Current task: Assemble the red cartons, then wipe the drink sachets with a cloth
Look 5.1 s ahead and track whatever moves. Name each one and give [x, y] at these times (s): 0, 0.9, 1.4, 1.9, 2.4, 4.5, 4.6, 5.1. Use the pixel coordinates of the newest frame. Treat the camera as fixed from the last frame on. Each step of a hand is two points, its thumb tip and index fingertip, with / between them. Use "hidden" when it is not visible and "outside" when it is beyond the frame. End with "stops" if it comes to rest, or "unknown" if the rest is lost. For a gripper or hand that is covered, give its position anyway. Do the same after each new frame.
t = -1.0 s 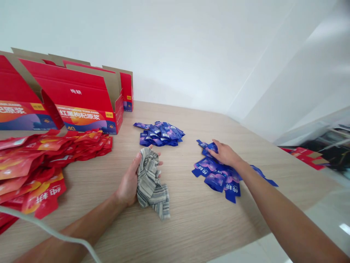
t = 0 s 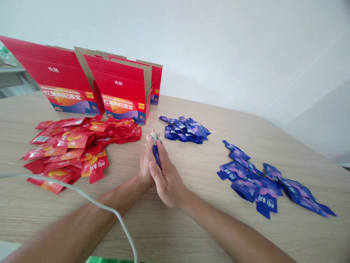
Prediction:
gray striped cloth: [155, 137] [154, 138] [164, 173] [153, 142] [176, 173] [155, 142] [150, 138] [156, 152]
blue drink sachet: [156, 155] [153, 165] [173, 153] [154, 166] [199, 119] hidden hidden hidden
blue drink sachet: [237, 151] [237, 151] [237, 151] [237, 151] hidden [157, 168] [160, 169] [160, 151]
left hand: [149, 134]/[155, 131] [146, 135]/[155, 130] [154, 139]/[170, 138] [147, 138]/[156, 133] [166, 144]/[172, 139] [148, 134]/[156, 132] [144, 133]/[155, 131] [149, 136]/[166, 135]
right hand: [147, 164]/[153, 138] [141, 178]/[148, 143] [173, 151]/[175, 128] [147, 184]/[150, 145] [200, 117]/[196, 113] [145, 185]/[152, 147] [153, 178]/[152, 141] [149, 160]/[153, 135]

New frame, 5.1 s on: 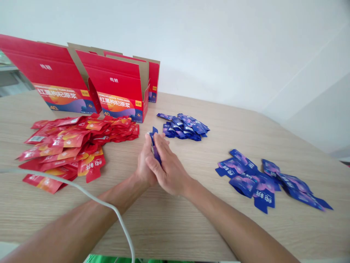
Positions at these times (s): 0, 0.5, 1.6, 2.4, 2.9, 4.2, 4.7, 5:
gray striped cloth: [154, 150] [160, 166] [151, 141] [173, 169] [173, 168] [155, 145] [155, 145] [148, 133]
blue drink sachet: [156, 148] hidden [158, 150] [195, 108] hidden hidden hidden hidden
blue drink sachet: [243, 160] [243, 160] [243, 160] [243, 160] [243, 160] [155, 152] [157, 153] [151, 159]
left hand: [146, 134]/[163, 132] [143, 130]/[160, 128] [147, 134]/[156, 128] [164, 141]/[172, 138] [165, 141]/[173, 138] [148, 136]/[158, 132] [151, 135]/[161, 129] [143, 130]/[149, 127]
right hand: [145, 157]/[149, 133] [165, 151]/[163, 125] [148, 159]/[151, 136] [196, 113]/[193, 107] [220, 137]/[222, 132] [143, 161]/[151, 138] [144, 156]/[154, 132] [145, 170]/[146, 134]

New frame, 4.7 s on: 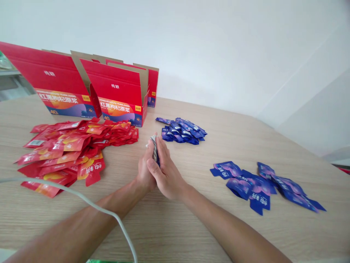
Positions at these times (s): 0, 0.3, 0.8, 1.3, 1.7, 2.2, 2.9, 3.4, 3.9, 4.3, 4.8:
gray striped cloth: [154, 148] [148, 137] [162, 176] [163, 175] [163, 174] [147, 143] [170, 174] [170, 175] [171, 174] [171, 175] [167, 183]
blue drink sachet: [157, 156] [152, 162] [161, 153] [152, 170] [161, 146] [152, 156] [197, 119] [175, 122] [154, 125] stops
blue drink sachet: [266, 169] [266, 169] [266, 169] [266, 169] [266, 169] [266, 169] [266, 169] [266, 169] [257, 164] [239, 145] [162, 146]
left hand: [150, 139]/[160, 133] [143, 135]/[149, 132] [150, 140]/[164, 136] unknown
right hand: [144, 159]/[154, 136] [145, 173]/[146, 138] [155, 153]/[158, 133] [139, 182]/[146, 143] [162, 150]/[162, 135] [140, 173]/[146, 145] [199, 121]/[199, 118] [214, 133]/[218, 134] [246, 160]/[251, 159] [231, 141]/[235, 133] [155, 148]/[162, 135]

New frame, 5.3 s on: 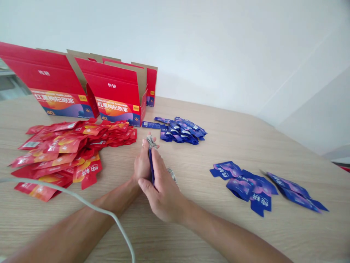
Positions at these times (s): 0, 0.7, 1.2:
gray striped cloth: [151, 143] [166, 187] [152, 147]
blue drink sachet: [151, 166] [156, 150] [148, 166]
left hand: [145, 137]/[151, 134] [150, 140]/[163, 135] [142, 136]/[148, 132]
right hand: [141, 178]/[148, 145] [146, 157]/[156, 136] [139, 178]/[144, 143]

